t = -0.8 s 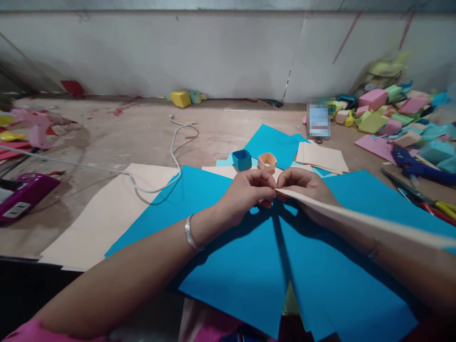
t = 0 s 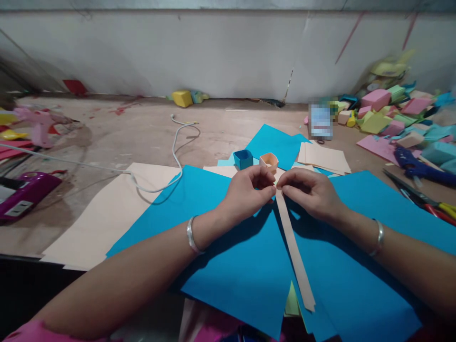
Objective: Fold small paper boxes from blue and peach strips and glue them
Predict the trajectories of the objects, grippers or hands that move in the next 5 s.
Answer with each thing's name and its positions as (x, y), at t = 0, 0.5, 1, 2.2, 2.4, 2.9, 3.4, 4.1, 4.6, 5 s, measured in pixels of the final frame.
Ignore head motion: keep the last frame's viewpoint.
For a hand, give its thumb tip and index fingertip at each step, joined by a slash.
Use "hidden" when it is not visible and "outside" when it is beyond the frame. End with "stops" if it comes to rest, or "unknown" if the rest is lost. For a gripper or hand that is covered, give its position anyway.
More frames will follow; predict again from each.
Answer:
long peach paper strip: (294, 245) (297, 252) (287, 247) (281, 136) (264, 143) (275, 142) (326, 224) (285, 237) (291, 243) (294, 180)

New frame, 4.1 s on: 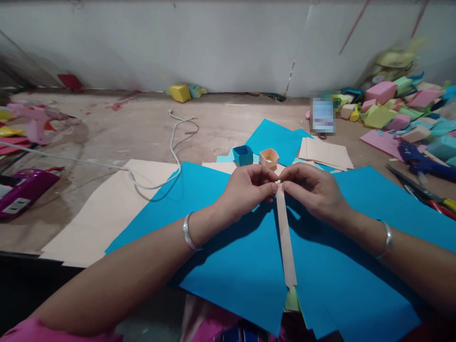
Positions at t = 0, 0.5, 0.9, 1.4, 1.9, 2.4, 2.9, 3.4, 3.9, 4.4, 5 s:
long peach paper strip: (285, 234) (290, 240) (294, 176) (290, 139) (307, 141) (302, 160) (302, 224) (281, 225) (279, 230) (294, 219) (285, 155)
left hand: (285, 188)/(281, 183) (280, 185)/(278, 187) (279, 182)/(278, 183) (281, 183)/(282, 181) (287, 190)/(283, 183) (280, 190)/(279, 185) (280, 192)/(278, 186) (283, 187)/(280, 185) (288, 193)/(282, 183) (275, 178)/(266, 172) (283, 180)/(273, 178)
right hand: (282, 183)/(281, 182) (285, 187)/(279, 193) (282, 184)/(280, 189) (281, 180)/(284, 183) (277, 181)/(284, 180) (276, 183)/(278, 183) (278, 188)/(280, 189) (283, 184)/(280, 189) (281, 190)/(284, 188) (282, 190)/(276, 193) (282, 182)/(281, 185)

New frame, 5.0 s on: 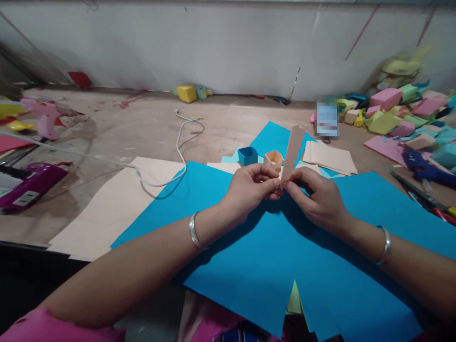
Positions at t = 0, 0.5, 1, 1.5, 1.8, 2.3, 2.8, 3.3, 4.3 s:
long peach paper strip: (291, 157) (294, 157) (286, 163) (302, 189) (293, 208) (278, 208) (288, 210) (291, 170) (287, 175)
left hand: (288, 182)/(279, 179) (293, 189)/(280, 177) (291, 187)/(277, 178) (287, 191)/(282, 186) (286, 190)/(281, 185) (292, 191)/(281, 185) (286, 184)/(277, 180) (289, 187)/(279, 183) (290, 191)/(281, 184)

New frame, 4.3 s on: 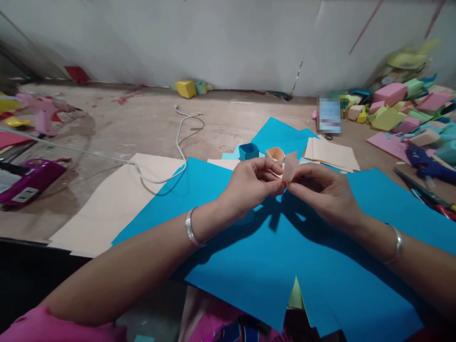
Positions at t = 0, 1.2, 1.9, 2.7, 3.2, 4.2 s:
long peach paper strip: (289, 171) (286, 207) (286, 174) (286, 170) (292, 191) (284, 200)
right hand: (287, 185)/(288, 182) (285, 189)/(291, 186) (289, 182)/(289, 186) (286, 180)/(287, 180) (289, 185)/(288, 188) (287, 190)/(294, 190)

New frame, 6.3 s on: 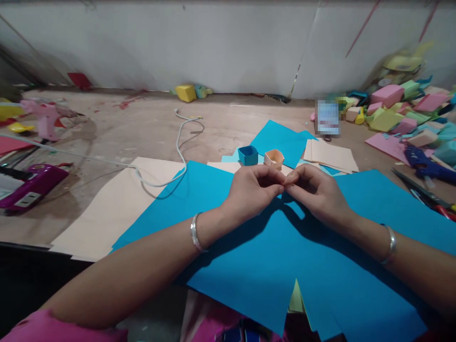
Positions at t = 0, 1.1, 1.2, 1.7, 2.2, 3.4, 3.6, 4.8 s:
long peach paper strip: (285, 182) (285, 189) (285, 190) (282, 192) (284, 187) (288, 178) (288, 182) (287, 177)
left hand: (288, 189)/(289, 185) (289, 194)/(284, 188) (287, 194)/(284, 188) (285, 192)/(283, 187) (291, 193)/(287, 184) (297, 191)/(290, 179) (293, 189)/(288, 182) (302, 193)/(288, 178)
right hand: (284, 183)/(290, 185) (289, 191)/(288, 194) (291, 190)/(286, 194) (296, 191)/(285, 196) (286, 190)/(290, 187) (288, 181)/(292, 180) (285, 185)/(289, 182) (290, 183)/(293, 185)

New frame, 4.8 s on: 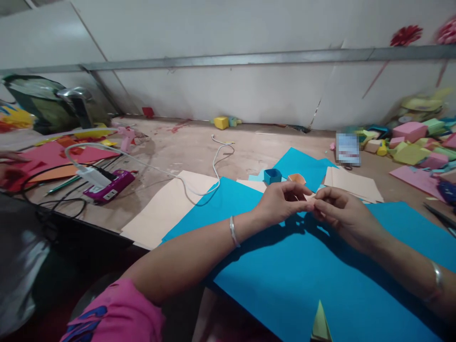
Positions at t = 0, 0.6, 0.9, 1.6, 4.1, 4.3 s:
long peach paper strip: (311, 197) (311, 198) (316, 190) (332, 195) (238, 176) (238, 176)
peach paper square: (355, 183) (355, 183) (355, 183) (355, 183) hidden (341, 173)
left hand: (325, 211)/(312, 198) (315, 209)/(306, 202) (303, 199)/(302, 197) (332, 274)/(321, 262) (296, 196)/(300, 192) (298, 191)/(293, 159)
right hand: (313, 202)/(316, 204) (321, 196)/(318, 196) (336, 183)/(339, 184) (342, 177)/(344, 169) unknown

